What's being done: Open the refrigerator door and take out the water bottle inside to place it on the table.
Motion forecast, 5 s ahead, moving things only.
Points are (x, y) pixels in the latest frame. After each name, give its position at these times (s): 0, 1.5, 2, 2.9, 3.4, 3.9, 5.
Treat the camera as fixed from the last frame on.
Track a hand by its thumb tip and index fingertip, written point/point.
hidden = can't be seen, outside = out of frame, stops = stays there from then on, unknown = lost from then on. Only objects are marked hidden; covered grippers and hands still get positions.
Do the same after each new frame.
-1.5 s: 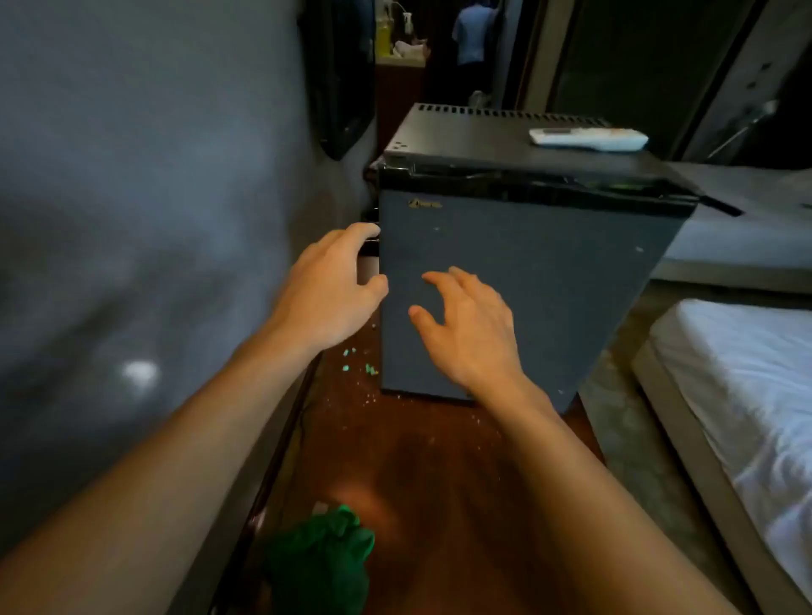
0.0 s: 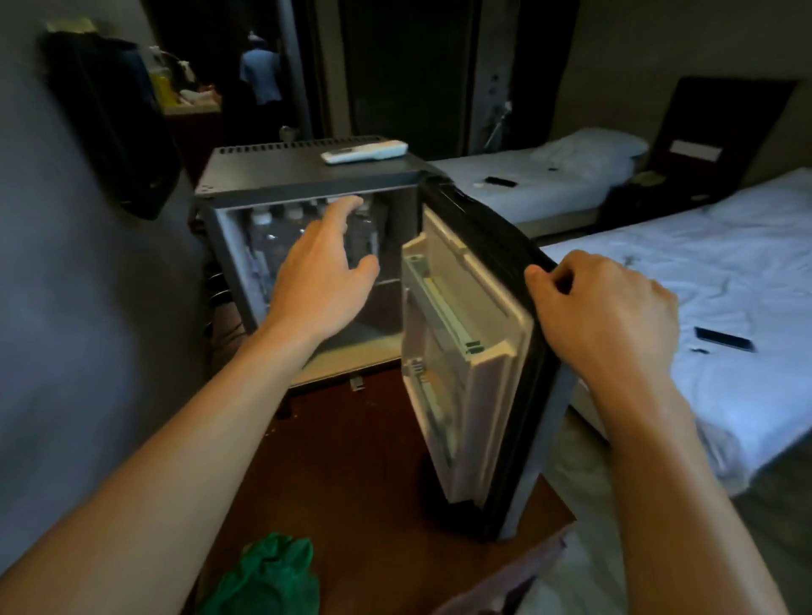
mini fridge door: (482, 355) (524, 304) stops
clear water bottle with white cap: hidden (328, 224) (302, 272) (217, 429) stops
clear water bottle with white cap: hidden (356, 223) (343, 296) (249, 423) (258, 412) stops
clear water bottle with white cap: (268, 251) (268, 251) (268, 251) (268, 251) (268, 251) (264, 252) (277, 429)
clear water bottle with white cap: (296, 231) (296, 231) (296, 231) (296, 231) (296, 231) (296, 245) (311, 410)
left hand: (376, 246)/(360, 187) (340, 218)/(332, 226) (312, 249)/(299, 245) (216, 416)/(207, 406) (237, 296)/(240, 302) (271, 225)/(262, 226) (282, 405)/(269, 397)
right hand: (539, 261)/(554, 290) (350, 220)/(355, 207) (313, 275)/(320, 260) (235, 409)/(235, 396) (259, 334)/(269, 338) (282, 227)/(295, 227) (302, 392)/(299, 379)

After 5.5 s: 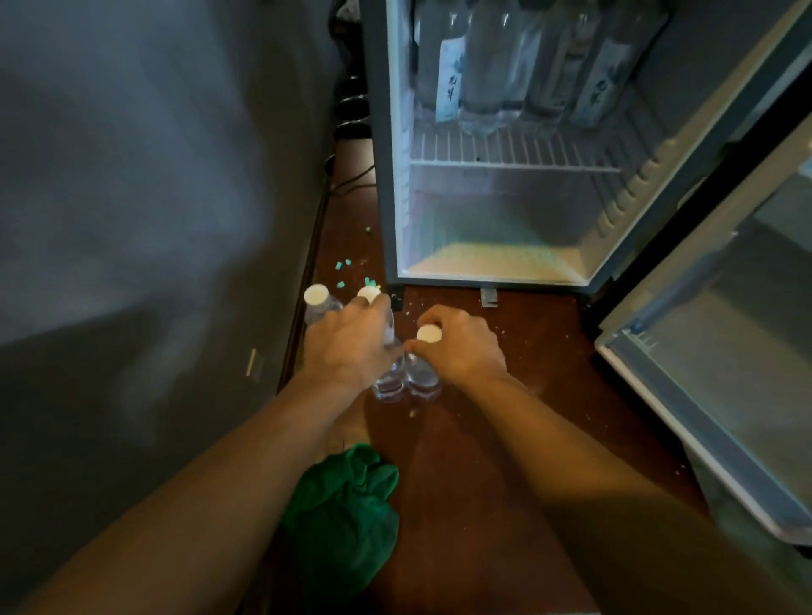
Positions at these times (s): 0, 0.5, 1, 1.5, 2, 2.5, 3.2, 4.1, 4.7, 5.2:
clear water bottle with white cap: (441, 61) (441, 61) (448, 86) (484, 90) (523, 318) (456, 409) (450, 402) stops
clear water bottle with white cap: (488, 63) (488, 63) (485, 91) (535, 97) (583, 324) (512, 408) (494, 403) stops
clear water bottle with white cap: (558, 63) (558, 63) (558, 63) (558, 63) (558, 63) (558, 63) (558, 63) (554, 93) (556, 195) (532, 354)
clear water bottle with white cap: (610, 66) (610, 66) (610, 66) (610, 66) (610, 66) (610, 66) (610, 66) (604, 96) (644, 215) (622, 379)
left hand: (399, 333)/(390, 309) (453, 83)/(439, 62) (465, 20)/(449, 16) (527, 53)/(501, 41) (569, 278)/(534, 271) (471, 391)/(458, 373) (504, 215)/(490, 205) (582, 24)/(567, 19) (666, 116)/(614, 115) (610, 322)/(563, 308)
right hand: (405, 339)/(415, 325) (516, 109)/(535, 99) (486, 25)/(494, 44) (530, 72)/(556, 50) (578, 284)/(601, 262) (512, 387)/(519, 359) (544, 225)/(555, 219) (623, 21)/(629, 26) (652, 96)/(685, 121) (631, 316)/(669, 305)

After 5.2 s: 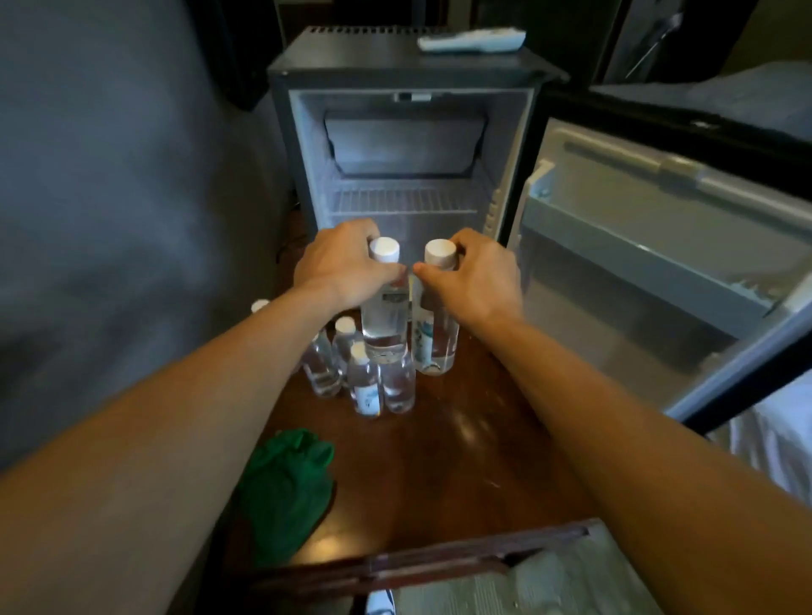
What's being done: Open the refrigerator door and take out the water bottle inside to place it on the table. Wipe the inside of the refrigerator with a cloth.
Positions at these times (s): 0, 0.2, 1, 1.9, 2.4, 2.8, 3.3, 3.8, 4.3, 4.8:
green cloth: (287, 491) (287, 491) (287, 491) (277, 526) (348, 218) (421, 213) (381, 228) (434, 229) (378, 228) (464, 224)
clear water bottle with white cap: (384, 302) (372, 372) (359, 414) (359, 414) (359, 414) hidden hidden hidden hidden hidden
clear water bottle with white cap: (436, 309) (418, 375) (395, 428) (399, 422) (399, 422) hidden hidden hidden hidden hidden
left hand: (410, 268)/(381, 260) (388, 344)/(369, 335) (335, 378)/(330, 366) (180, 342)/(180, 316) (259, 132)/(249, 100) (354, 37)/(342, 25) (378, 46)/(375, 35) (376, 47)/(373, 48) (376, 46)/(372, 38) (372, 43)/(370, 46)
right hand: (415, 260)/(442, 257) (398, 338)/(420, 328) (374, 384)/(388, 357) (235, 509)/(232, 449) (316, 192)/(335, 126) (410, 174)/(430, 124) (350, 190)/(346, 170) (408, 183)/(418, 172) (347, 199)/(351, 180) (447, 174)/(454, 170)

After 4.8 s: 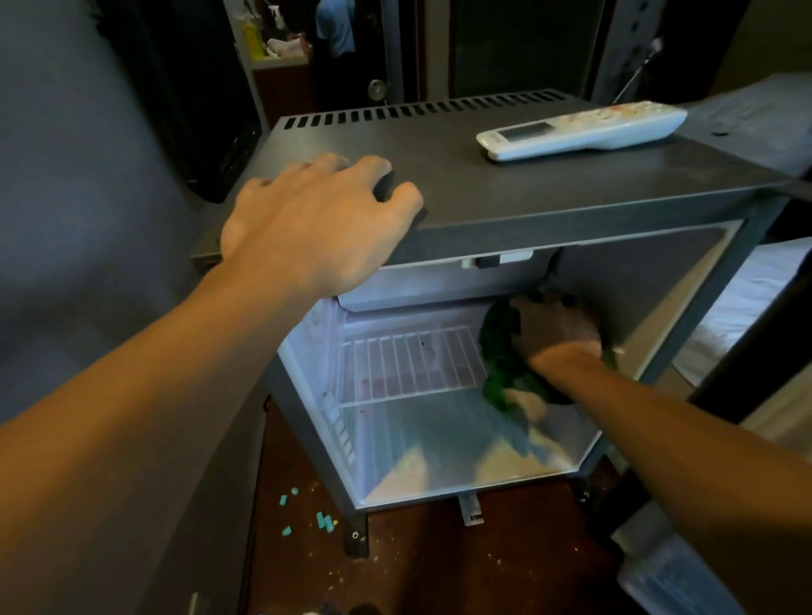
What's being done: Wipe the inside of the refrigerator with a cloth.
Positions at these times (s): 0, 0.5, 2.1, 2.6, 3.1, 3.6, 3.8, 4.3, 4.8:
green cloth: (527, 355) (341, 341) hidden hidden (485, 295) (405, 325) (419, 316) (486, 323) (491, 339)
left hand: (408, 176)/(394, 169) (407, 185)/(390, 159) (405, 180)/(387, 160) (403, 176)/(387, 158) (403, 180)/(383, 169) (400, 175)/(380, 165) (399, 176)/(376, 166) (392, 162)/(382, 172) (419, 329)/(402, 300)
right hand: (515, 317)/(519, 304) (332, 299)/(349, 275) unknown

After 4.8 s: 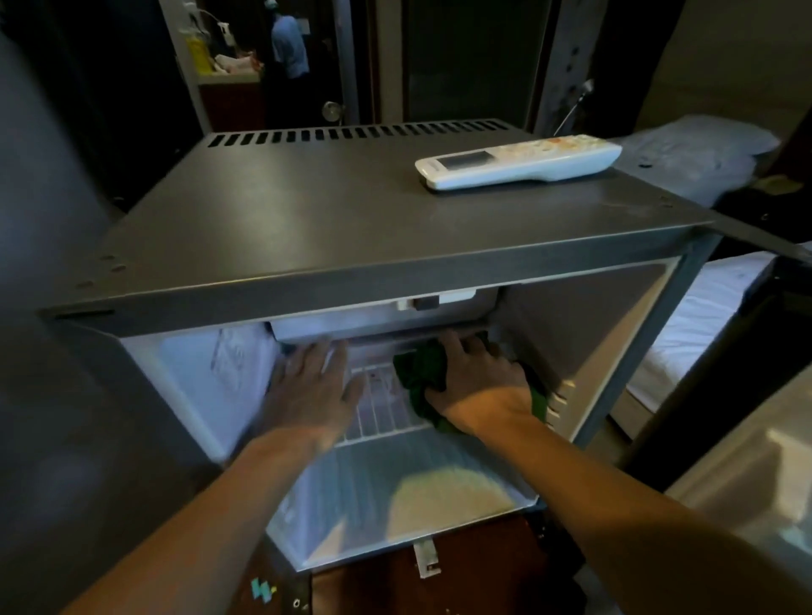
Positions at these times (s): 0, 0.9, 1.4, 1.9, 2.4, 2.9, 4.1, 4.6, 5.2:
green cloth: (444, 378) (456, 378) (558, 313) (551, 354) (546, 355) (478, 365) (474, 376) (480, 390) (502, 436)
left hand: (367, 369)/(348, 334) (371, 384)/(375, 349) (373, 384)/(373, 346) (373, 382)/(374, 345) (374, 380)/(373, 344) (372, 383)/(372, 346) (363, 382)/(359, 351) (360, 378)/(356, 346) (361, 382)/(358, 353)
right hand: (424, 387)/(442, 334) (419, 391)/(427, 342) (519, 352)/(519, 328) (513, 362)/(515, 354) (504, 373)/(506, 371) (456, 371)/(461, 327) (428, 384)/(434, 355) (420, 351)/(429, 332) (436, 394)/(451, 373)

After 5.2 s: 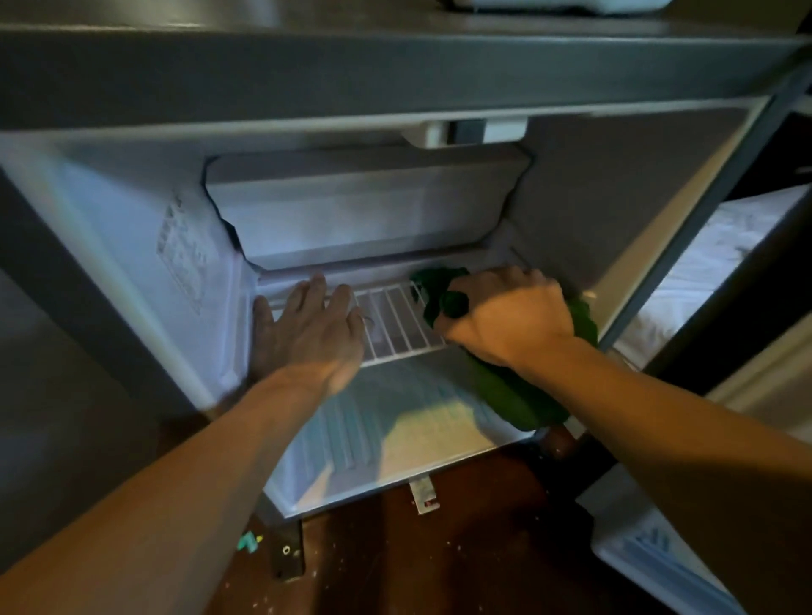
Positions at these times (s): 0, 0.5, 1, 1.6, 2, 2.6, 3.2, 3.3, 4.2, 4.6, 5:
green cloth: (514, 355) (475, 320) (495, 341) (477, 441) (463, 434) (474, 446) (458, 421) (438, 391) (471, 442) (456, 432) (432, 392)
left hand: (351, 305)/(344, 277) (352, 305)/(344, 274) (351, 307)/(349, 296) (385, 446)/(377, 439) (373, 425)/(345, 404) (368, 426)/(343, 402) stops
right hand: (440, 313)/(454, 292) (418, 270)/(433, 258) (436, 341)/(449, 308) (446, 435)/(452, 403) (412, 414)/(418, 378) (421, 419)/(427, 395) (412, 378)/(421, 357) (403, 355)/(409, 336) (430, 411)/(436, 393) (408, 406)/(409, 382) (389, 355)/(392, 333)

